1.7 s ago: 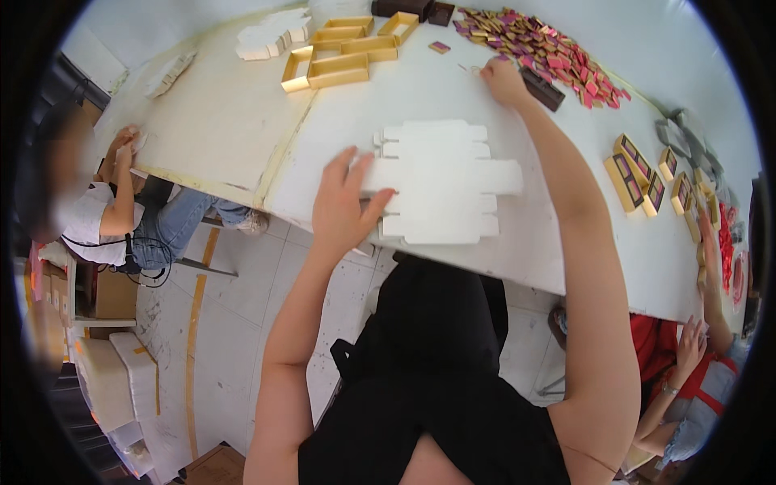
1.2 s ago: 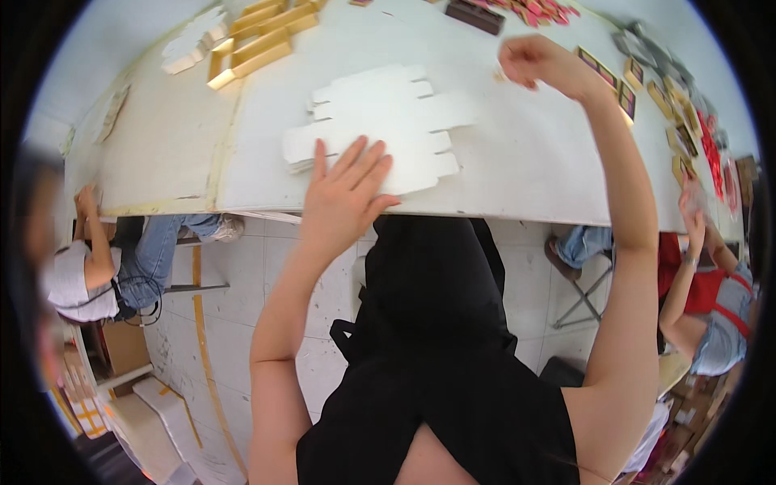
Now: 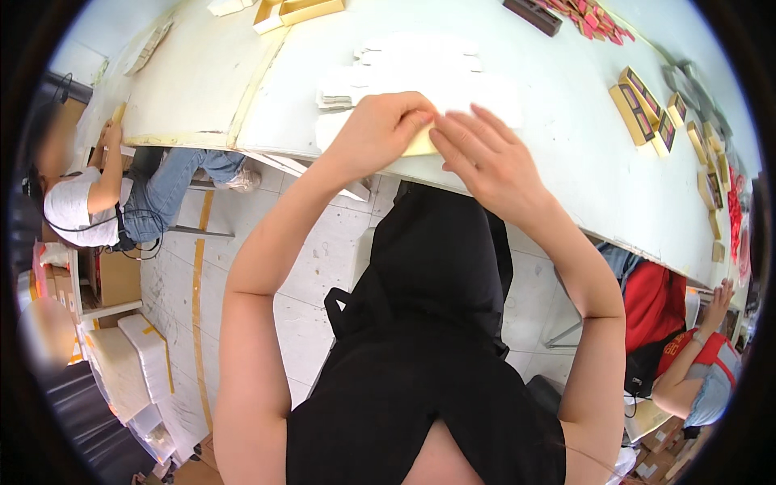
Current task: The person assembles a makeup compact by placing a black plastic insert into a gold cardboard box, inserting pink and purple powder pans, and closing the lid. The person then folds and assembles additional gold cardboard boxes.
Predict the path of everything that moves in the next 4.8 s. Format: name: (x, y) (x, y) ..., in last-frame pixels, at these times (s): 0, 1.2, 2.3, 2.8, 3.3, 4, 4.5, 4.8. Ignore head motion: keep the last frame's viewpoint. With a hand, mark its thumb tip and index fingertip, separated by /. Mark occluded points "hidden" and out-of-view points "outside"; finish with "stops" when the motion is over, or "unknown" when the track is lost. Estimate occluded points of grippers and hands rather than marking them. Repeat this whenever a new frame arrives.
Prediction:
gold cardboard box folded from a white-backed blank: (418, 121) (432, 119) (437, 114) (418, 84) (403, 124) (410, 126) (409, 106) (406, 101)
left hand: (429, 116)/(426, 116) (416, 56)/(413, 57) (449, 87)/(438, 81) (421, 66)/(417, 57) (362, 92)/(366, 91) (402, 164)/(407, 148) (413, 138)/(405, 129) (408, 106)/(403, 81)
right hand: (461, 156)/(444, 133) (497, 158)/(476, 123) (457, 141)/(451, 131) (438, 87)/(433, 87) (476, 150)/(441, 148) (439, 150)/(425, 142) (474, 146)/(424, 102) (441, 141)/(417, 121)

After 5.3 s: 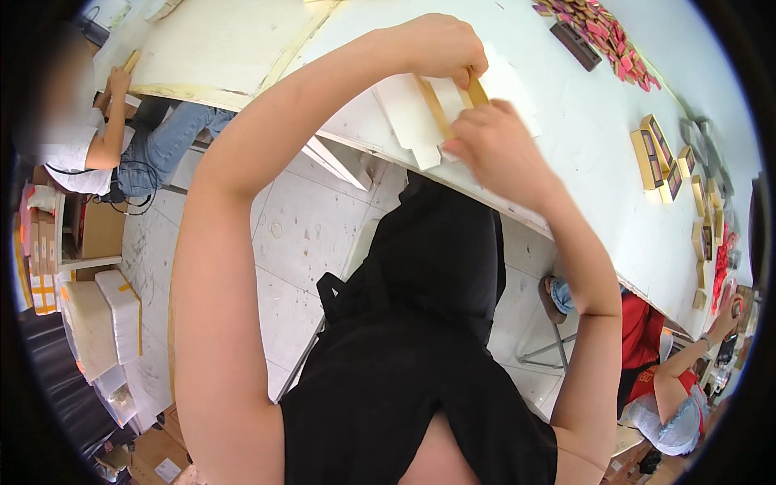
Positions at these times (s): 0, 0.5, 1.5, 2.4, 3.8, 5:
gold cardboard box folded from a white-backed blank: (451, 99) (464, 137) (483, 119) (477, 117) (467, 12) (467, 12)
gold cardboard box folded from a white-backed blank: hidden hidden hidden hidden (456, 110) (522, 48)
left hand: (454, 75)/(453, 69) (422, 148)/(440, 139) (460, 160)/(468, 145) (435, 106)/(490, 86) (398, 138)/(429, 121) (497, 57)/(486, 62)
right hand: (455, 140)/(472, 139) (501, 150)/(493, 138) (507, 172)/(492, 160) (475, 173)/(484, 168) (506, 155)/(511, 129) (484, 161)/(487, 98)

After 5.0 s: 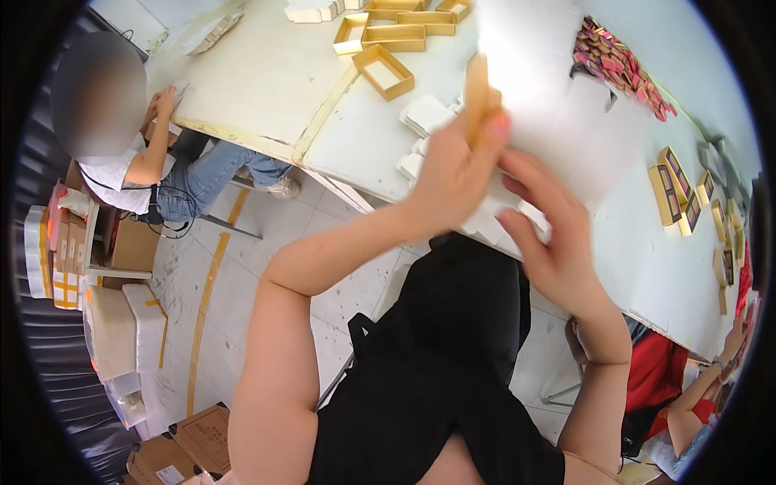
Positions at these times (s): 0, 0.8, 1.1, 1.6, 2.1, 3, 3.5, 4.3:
gold cardboard box folded from a white-backed blank: (533, 109) (493, 183) (488, 183) (486, 186) (495, 185) (478, 195) (478, 177) (480, 174)
left hand: (510, 123)/(503, 123) (505, 158)/(506, 146) (498, 152)/(499, 141) (504, 167)/(504, 156) (459, 142)/(457, 139) (466, 219)/(464, 216) (467, 222)/(469, 212) (499, 149)/(496, 138)
right hand: (502, 218)/(503, 162) (506, 194)/(500, 184) (499, 218)/(493, 200) (506, 204)/(500, 196) (543, 192)/(530, 158) (484, 221)/(501, 220) (513, 234)/(489, 199) (485, 211)/(481, 209)

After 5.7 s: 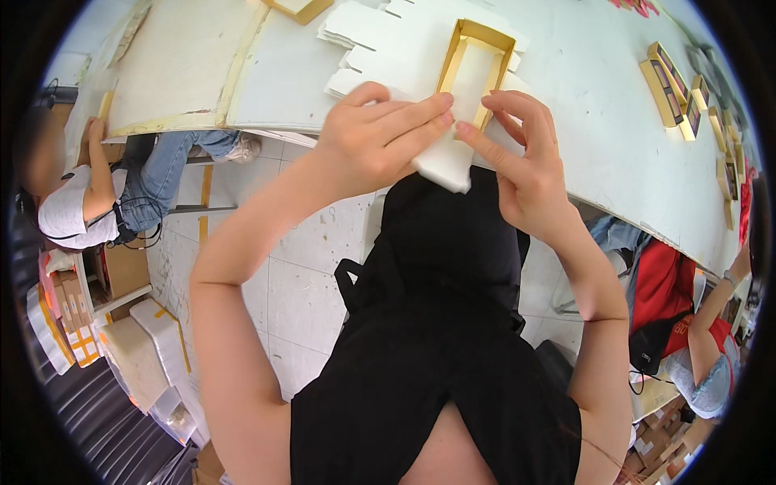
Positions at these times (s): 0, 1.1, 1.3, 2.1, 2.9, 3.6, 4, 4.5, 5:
gold cardboard box folded from a white-backed blank: (468, 91) (468, 69) (474, 68) outside outside stops
gold cardboard box folded from a white-backed blank: hidden hidden hidden (442, 64) (459, 68) (436, 90) (450, 81) (450, 70) (449, 100)
left hand: (422, 133)/(445, 118) (414, 70)/(459, 30) (426, 79)/(449, 38) (406, 133)/(433, 90) (453, 101)/(447, 96) (446, 20)/(431, 35) (464, 50)/(456, 42) (455, 49)/(458, 42) (382, 59)/(386, 64)
right hand: (504, 152)/(467, 120) (483, 131)/(499, 117) (497, 119)/(512, 113) (529, 3)/outside (488, 114)/(479, 104) (494, 161)/(475, 144) (469, 110)/(472, 103) (477, 85)/(465, 74) (514, 87)/(488, 72)

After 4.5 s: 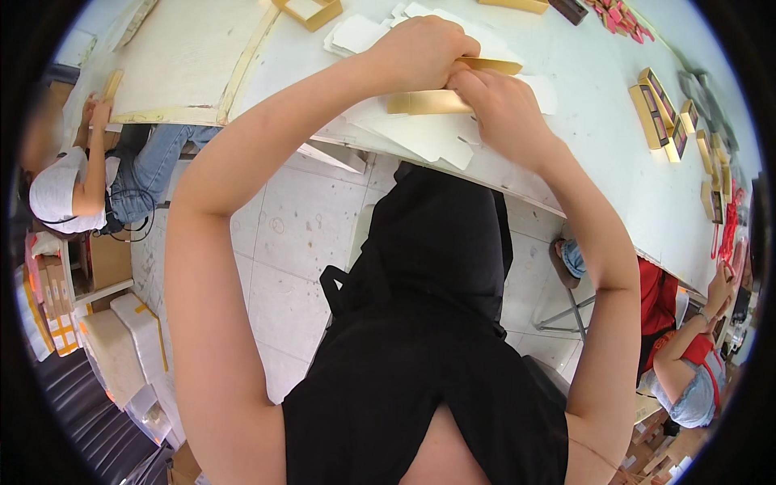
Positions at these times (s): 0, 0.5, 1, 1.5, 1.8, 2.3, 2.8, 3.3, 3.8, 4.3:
gold cardboard box folded from a white-backed blank: (449, 87) (446, 116) (432, 138) (439, 111) (442, 91) (446, 89) (439, 91) (458, 128) (468, 109) (470, 102)
left hand: (455, 67)/(458, 61) (387, 72)/(391, 76) (391, 175)/(390, 161) (398, 140)/(431, 132) (421, 143)/(435, 131) (437, 64)/(437, 52) (439, 51)/(432, 46) (405, 152)/(422, 141) (439, 148)/(444, 143) (450, 141)/(457, 124)
right hand: (473, 104)/(462, 92) (509, 107)/(486, 92) (456, 193)/(461, 163) (458, 146)/(452, 135) (480, 150)/(448, 127) (454, 142)/(443, 131) (466, 136)/(471, 137) (476, 169)/(484, 133) (452, 161)/(470, 155) (502, 155)/(492, 113)

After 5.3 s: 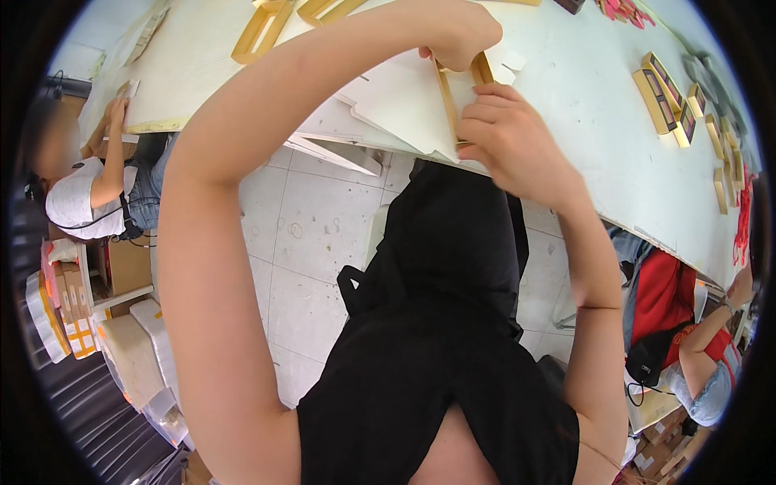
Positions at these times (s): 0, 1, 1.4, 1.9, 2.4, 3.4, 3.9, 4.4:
gold cardboard box folded from a white-backed blank: hidden hidden outside (459, 76) (460, 139) outside outside hidden
gold cardboard box folded from a white-backed blank: (467, 95) (515, 29) (509, 8) (515, 3) stops
flat white and gold box blank: hidden (433, 64) (433, 64) (433, 64) (433, 64) (431, 81) (449, 65) (452, 93)
left hand: (442, 59)/(444, 54) outside outside (471, 57)/(452, 54) (476, 108)/(461, 106) (390, 131)/(419, 84) (400, 96)/(411, 85) (453, 118)/(444, 108)
right hand: (462, 149)/(471, 145) (544, 64)/(560, 61) (531, 25)/(540, 10) (500, 38)/(494, 30) (503, 62)/(492, 75) outside (547, 79)/(544, 53) (481, 145)/(473, 132)

